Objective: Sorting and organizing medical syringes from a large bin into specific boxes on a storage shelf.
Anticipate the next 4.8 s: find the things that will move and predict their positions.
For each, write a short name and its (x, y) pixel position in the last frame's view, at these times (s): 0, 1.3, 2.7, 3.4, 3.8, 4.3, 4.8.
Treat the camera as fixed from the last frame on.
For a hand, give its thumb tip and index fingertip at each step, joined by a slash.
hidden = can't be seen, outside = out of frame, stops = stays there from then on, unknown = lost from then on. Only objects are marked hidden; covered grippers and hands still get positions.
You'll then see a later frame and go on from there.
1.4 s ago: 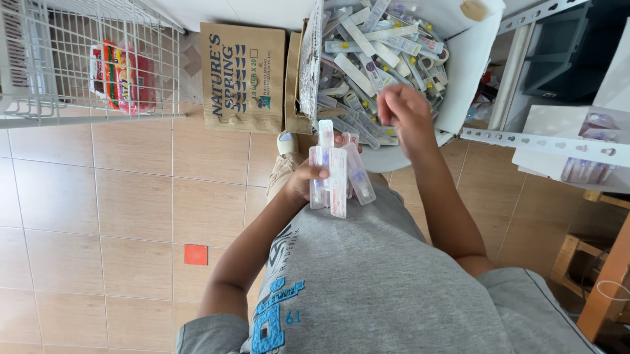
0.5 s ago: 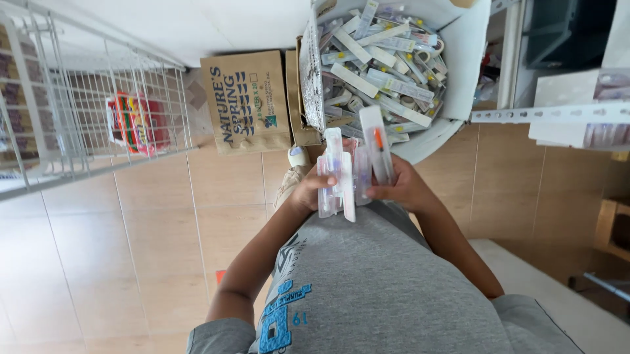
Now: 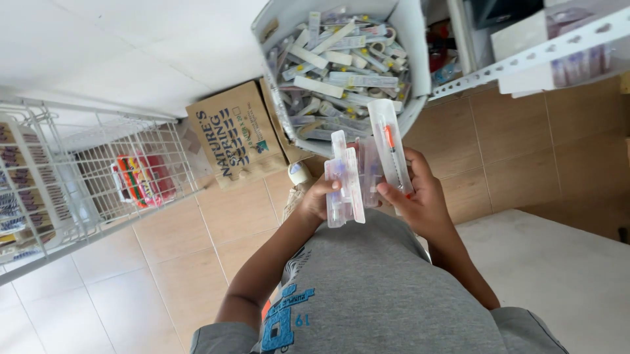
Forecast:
bunch of purple needle packets: (349, 182) (563, 108) outside (583, 103) (577, 93) (571, 78) (557, 79)
orange-capped syringe packet: (391, 148) outside hidden hidden hidden hidden hidden
purple needle packet: hidden hidden hidden hidden (588, 99) (582, 76) (605, 66)
left hand: (338, 186)/(360, 147) (575, 92)/(583, 89) outside (589, 96)/(580, 73) (585, 80)/(585, 57) (576, 63)/(564, 42) (569, 69)/(553, 49)
right hand: (379, 185)/(390, 149) outside outside outside outside (538, 5)/(532, 5) (605, 59)/(595, 52)

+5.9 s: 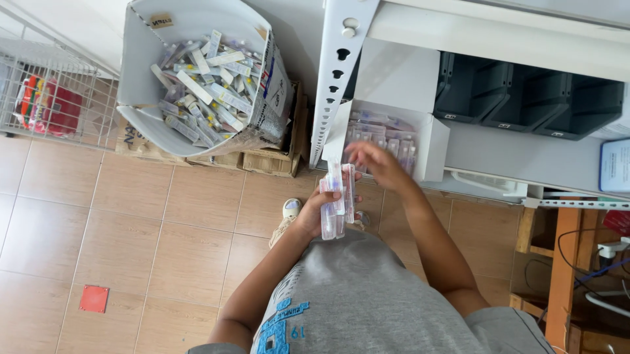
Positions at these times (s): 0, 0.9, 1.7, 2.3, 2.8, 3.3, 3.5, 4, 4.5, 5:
bunch of purple needle packets: (336, 201) (344, 203) (345, 202) (347, 216) (346, 214) (348, 213) (348, 210) (345, 194) (336, 196) (336, 198)
purple needle packet: hidden (361, 198) (365, 191) (380, 119) (379, 119) (378, 116) (381, 119) (401, 127) stops
purple needle packet: hidden hidden hidden hidden hidden hidden hidden (364, 187) (369, 148) (362, 151)
left hand: (338, 197)/(350, 170) (346, 204)/(361, 181) (350, 201)/(366, 178) (349, 207)/(363, 194) (347, 205)/(361, 191) (348, 205)/(363, 190) (348, 203)/(360, 188) (352, 191)/(347, 171) (340, 190)/(334, 173) (342, 189)/(339, 173)
right hand: (359, 155)/(354, 146) (413, 121)/(417, 118) (370, 184)/(365, 178) (400, 121)/(398, 120) (394, 136)/(393, 127) (394, 127)/(398, 118) (401, 129)/(395, 119) (366, 193)/(368, 180) (364, 155)/(373, 152) (360, 155)/(366, 156)

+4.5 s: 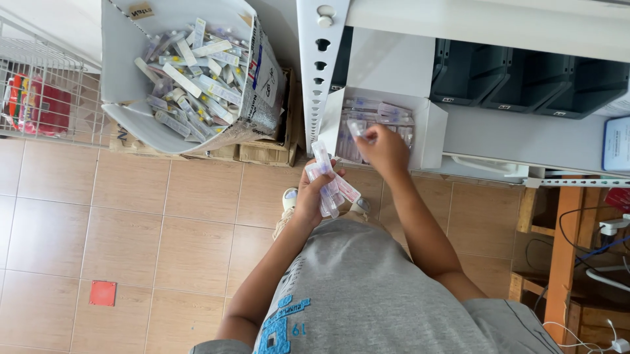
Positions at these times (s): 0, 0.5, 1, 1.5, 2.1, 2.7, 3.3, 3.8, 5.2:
bunch of purple needle packets: (328, 183) (327, 185) (328, 177) (328, 176) (329, 182) (330, 181) (344, 192) stops
purple needle packet: (346, 190) (348, 190) (346, 183) (345, 178) (363, 134) hidden hidden hidden hidden
purple needle packet: hidden hidden hidden hidden hidden (332, 157) (370, 164) (399, 136) hidden
left hand: (331, 176)/(325, 159) (333, 175)/(330, 159) (338, 174)/(331, 149) (336, 173)/(329, 147) (341, 179)/(332, 155) (340, 175)/(334, 158) (364, 184)/(358, 171) (357, 173)/(355, 174) (342, 170)/(351, 175)
right hand: (355, 139)/(364, 136) (351, 139)/(358, 140) (359, 180)/(352, 174) (353, 172)/(349, 175) (359, 136)/(369, 139) (358, 120)/(353, 111) (371, 166)/(375, 155) (380, 142)/(398, 126) (406, 150)/(394, 152)

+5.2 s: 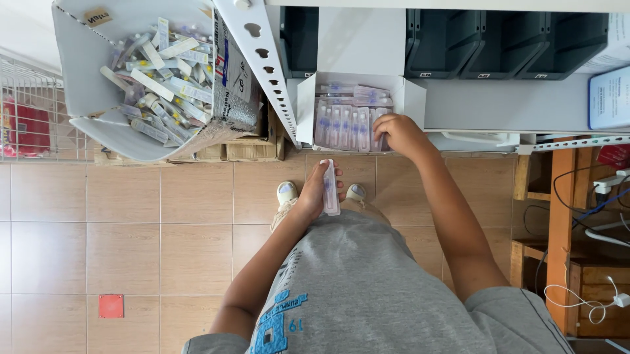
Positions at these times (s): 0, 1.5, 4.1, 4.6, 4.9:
bunch of purple needle packets: (331, 188) (341, 169) hidden hidden hidden
left hand: (325, 162)/(336, 166) (340, 167)/(342, 159) unknown
right hand: (390, 135)/(377, 138) (355, 166)/(357, 162) (152, 146)/(149, 132) (223, 121)/(218, 115) (231, 124)/(236, 122)

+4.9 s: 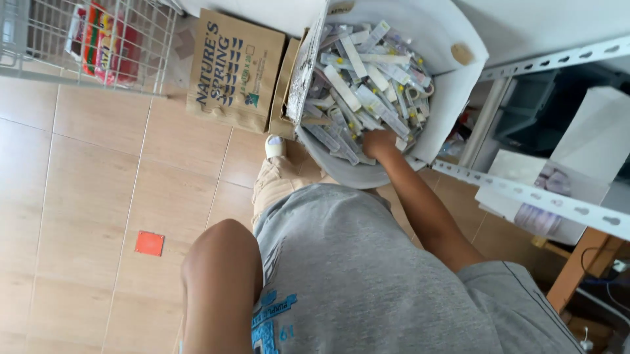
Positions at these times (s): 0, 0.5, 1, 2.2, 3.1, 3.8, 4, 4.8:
bunch of purple needle packets: hidden hidden (343, 127) (337, 147) (316, 132) (271, 139) (271, 136) (326, 161)
purple needle packet: hidden hidden hidden hidden hidden hidden (327, 111) (367, 145)
right hand: (372, 148)/(373, 146) (321, 122)/(325, 98) (344, 137)/(349, 122) (346, 144)/(337, 152) (322, 153)/(325, 130) (326, 110)/(323, 88) (332, 116)/(331, 97) (348, 159)/(355, 144)

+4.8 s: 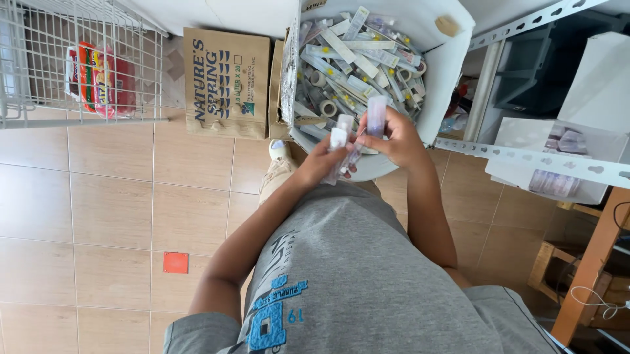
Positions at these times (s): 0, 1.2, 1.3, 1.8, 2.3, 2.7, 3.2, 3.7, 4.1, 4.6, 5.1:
bunch of purple needle packets: (339, 148) (322, 139) (323, 145) (315, 139) (319, 157) (279, 157) (271, 154) (296, 145) (303, 139) (308, 137) (310, 140)
purple needle packet: (375, 122) (355, 131) (345, 136) (338, 155) hidden hidden hidden hidden hidden hidden hidden
purple needle packet: hidden hidden hidden hidden hidden hidden (321, 50) (354, 100) (367, 121) (340, 146) (323, 144)
left hand: (349, 147)/(355, 139) (334, 138)/(329, 130) (329, 139)/(332, 127) (327, 135)/(326, 120) (330, 163)/(333, 139) (291, 164)/(290, 129) (281, 157)/(282, 128) (307, 145)/(308, 123) (311, 134)/(315, 120) (312, 128)/(319, 116) (321, 144)/(321, 122)
right hand: (359, 140)/(364, 124) (347, 139)/(350, 124) (344, 143)/(336, 130) (352, 134)/(346, 126) (323, 122)/(301, 127) (313, 39)/(305, 20) (328, 57)/(320, 41) (357, 109)/(362, 100) (361, 113)/(365, 117) (351, 145)/(343, 140) (341, 133)/(332, 117)

